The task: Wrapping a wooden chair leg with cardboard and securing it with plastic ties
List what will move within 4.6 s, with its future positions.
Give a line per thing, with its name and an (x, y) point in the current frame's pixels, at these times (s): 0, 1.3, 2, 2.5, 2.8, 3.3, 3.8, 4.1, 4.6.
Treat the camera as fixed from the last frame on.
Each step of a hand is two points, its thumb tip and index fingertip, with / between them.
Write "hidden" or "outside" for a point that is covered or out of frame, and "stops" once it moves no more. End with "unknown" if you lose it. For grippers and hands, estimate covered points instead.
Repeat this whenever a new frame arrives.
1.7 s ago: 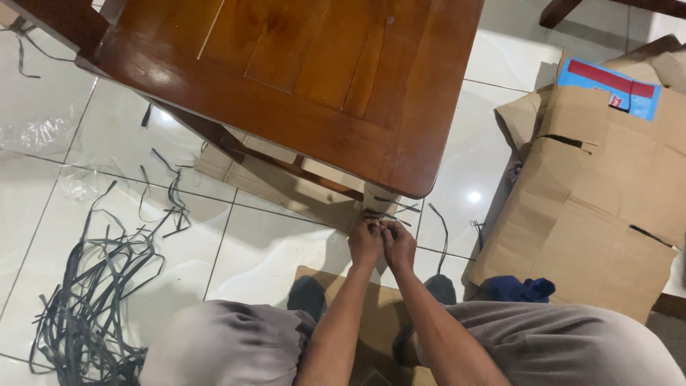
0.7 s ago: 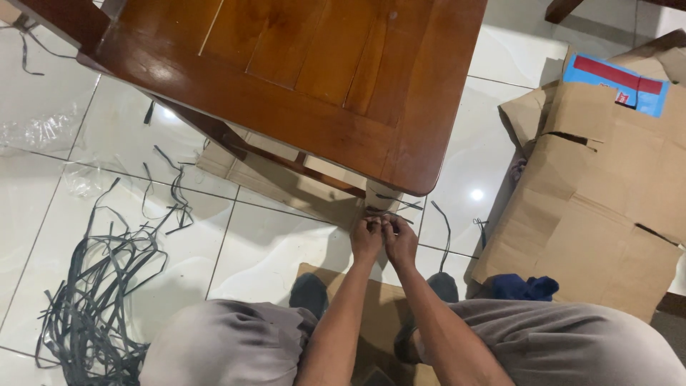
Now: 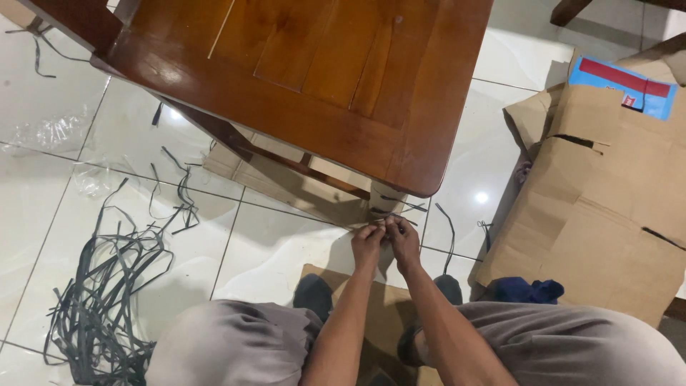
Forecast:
left hand: (386, 229)/(384, 232) (380, 225)/(376, 230) (385, 221)/(377, 225) (387, 220)/(379, 222) (388, 220)/(382, 224) (390, 217)/(385, 221) (386, 215)/(383, 217) (384, 220)/(387, 224) (385, 220)/(381, 223)
right hand: (385, 218)/(383, 220) (390, 222)/(388, 224) (396, 222)/(396, 226) (395, 227)/(395, 230) (390, 229)/(392, 233) (389, 229)/(390, 232) (387, 231)/(388, 236) stops

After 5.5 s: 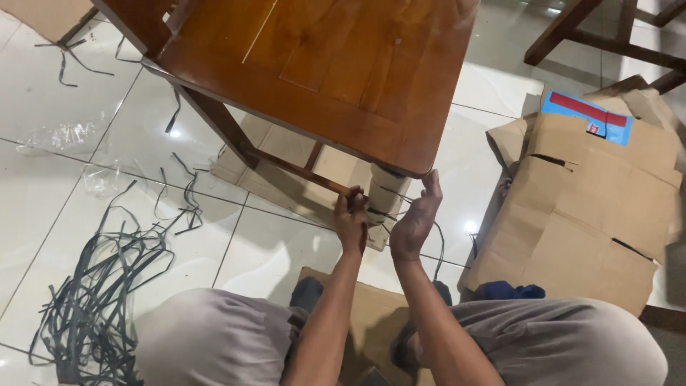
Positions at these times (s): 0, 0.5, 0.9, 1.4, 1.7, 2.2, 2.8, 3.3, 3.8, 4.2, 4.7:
brown wooden chair: (322, 70) (322, 67) (325, 61) (322, 45) (323, 47) (327, 57) (336, 63) stops
left hand: (361, 196)/(360, 188) (369, 200)/(372, 191) (320, 184)/(311, 158) (335, 178)/(321, 161) (333, 181)/(322, 164) (327, 190)/(320, 178) (327, 221)/(323, 189) (301, 243)/(303, 243) (253, 265)/(256, 264) (232, 278)/(237, 278) (151, 334)/(155, 330)
right hand: (421, 197)/(431, 168) (366, 177)/(402, 161) (370, 179)/(397, 160) (398, 148)/(412, 129) (393, 148)/(409, 130) (402, 170)/(418, 148) (391, 213)/(418, 201) (327, 228)/(326, 227) (270, 264)/(271, 267) (255, 281)/(255, 288) (188, 340)/(198, 339)

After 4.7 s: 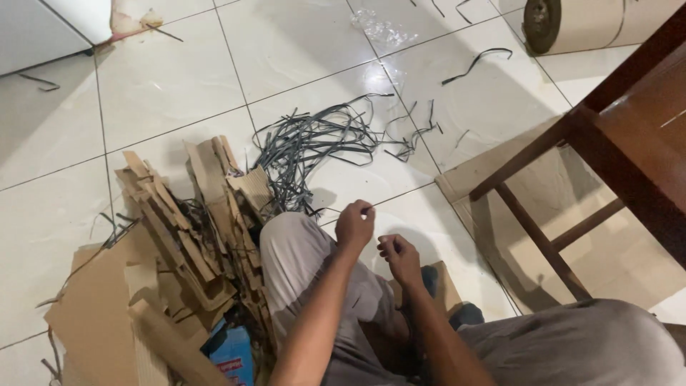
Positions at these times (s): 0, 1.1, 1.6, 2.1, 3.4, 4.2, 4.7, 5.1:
curled corrugated cardboard sheet: (250, 198) (308, 183) (390, 186) (418, 186) (425, 205) (474, 212) (460, 213) (443, 211)
tangled black plastic ties: hidden (307, 179) (387, 185) (393, 184) (393, 176) stops
left hand: (372, 213)/(371, 212) (325, 220)/(329, 213) (382, 203)/(380, 197) (366, 183)/(360, 180) (432, 211)/(423, 205) (460, 220)/(458, 203) (411, 246)/(414, 240) (381, 227)/(380, 207)
right hand: (384, 240)/(382, 244) (372, 243)/(376, 240) (390, 232)/(402, 220) (437, 237)/(461, 219) (432, 267)/(437, 264) (471, 264)/(482, 264) (465, 267)/(480, 265) (451, 254)/(460, 253)

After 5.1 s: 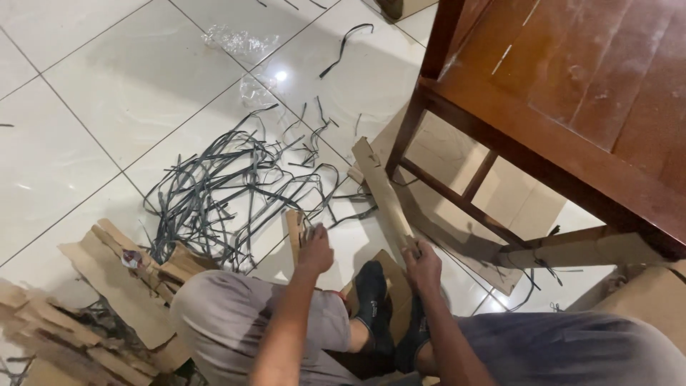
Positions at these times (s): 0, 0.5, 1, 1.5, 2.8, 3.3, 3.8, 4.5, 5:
curled corrugated cardboard sheet: (386, 202) (344, 218) (319, 214) stops
narrow folded cardboard strip: (295, 236) (277, 252) (264, 237) (293, 243) (434, 217) (474, 229) (462, 234) (458, 219) (453, 223)
left hand: (330, 249)/(322, 228) (288, 258)/(275, 257) (257, 222)/(252, 210) (270, 224)/(270, 219) (428, 220)/(422, 215) (476, 255)/(463, 235) (422, 238)/(432, 223) (421, 211)/(432, 200) (427, 204)/(407, 200)
right hand: (403, 249)/(412, 244) (362, 255)/(365, 238) (325, 262)/(328, 247) (342, 277)/(336, 246) (454, 267)/(467, 257) (459, 269)/(458, 258) (516, 255)/(530, 249) (474, 253)/(489, 248) (479, 255)/(470, 259)

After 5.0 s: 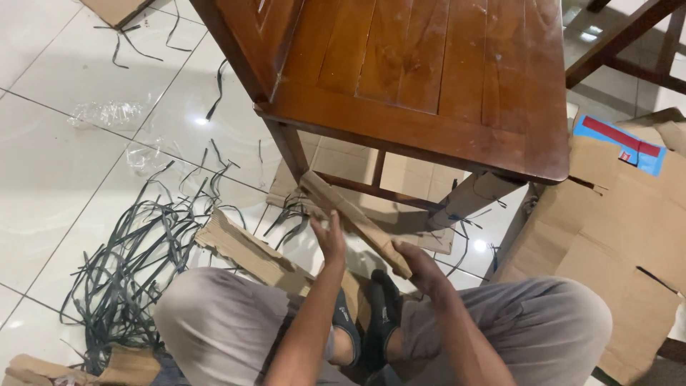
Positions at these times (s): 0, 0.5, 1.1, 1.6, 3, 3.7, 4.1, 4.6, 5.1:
narrow folded cardboard strip: (355, 224) (369, 238) (372, 239) (369, 239) (372, 192) stops
left hand: (337, 209)/(320, 211) (372, 222)/(365, 217) (364, 247)/(364, 236) (357, 242)/(362, 239) (352, 193)/(350, 175) (343, 189)/(356, 193) (335, 178)/(353, 179) (359, 177)/(353, 181) (379, 199)/(368, 198)
right hand: (395, 240)/(390, 246) (376, 254)/(382, 234) (382, 245)/(389, 248) (427, 228)/(433, 229) (390, 206)/(395, 194) (389, 203)/(398, 199) (395, 196)/(401, 183) (395, 202)/(393, 179) (396, 205)/(401, 197)

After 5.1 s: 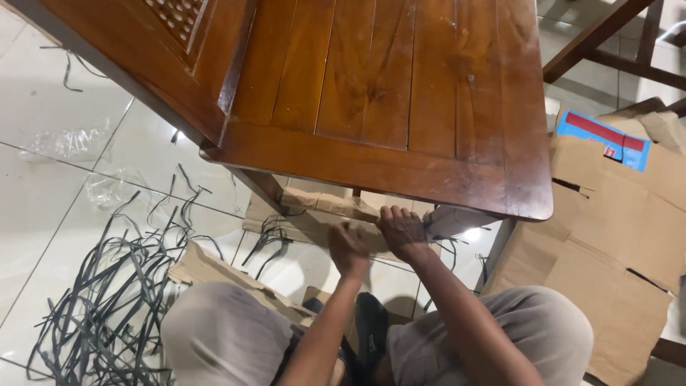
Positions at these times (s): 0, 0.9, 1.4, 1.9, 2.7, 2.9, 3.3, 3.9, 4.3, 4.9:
black plastic tie: (455, 260) (455, 260) (427, 258) (412, 249) (404, 226) (404, 226) (405, 224) (405, 220) (407, 228) (408, 232)
left hand: (360, 223)/(349, 221) (384, 224)/(386, 204) (389, 221)/(385, 208) (390, 222)/(390, 211) (401, 224)/(397, 214) (400, 225)/(396, 216) (404, 225)/(396, 218) (411, 209)/(405, 210) (413, 219)/(412, 217) (409, 225)/(409, 222)
right hand: (379, 226)/(385, 217) (418, 285)/(428, 272) (428, 276)/(428, 270) (406, 261)/(402, 257) (406, 231)/(411, 228) (408, 228)/(412, 226) (410, 213)/(410, 220) (406, 215)/(406, 227) (413, 233)/(402, 242) (408, 248)/(400, 250)

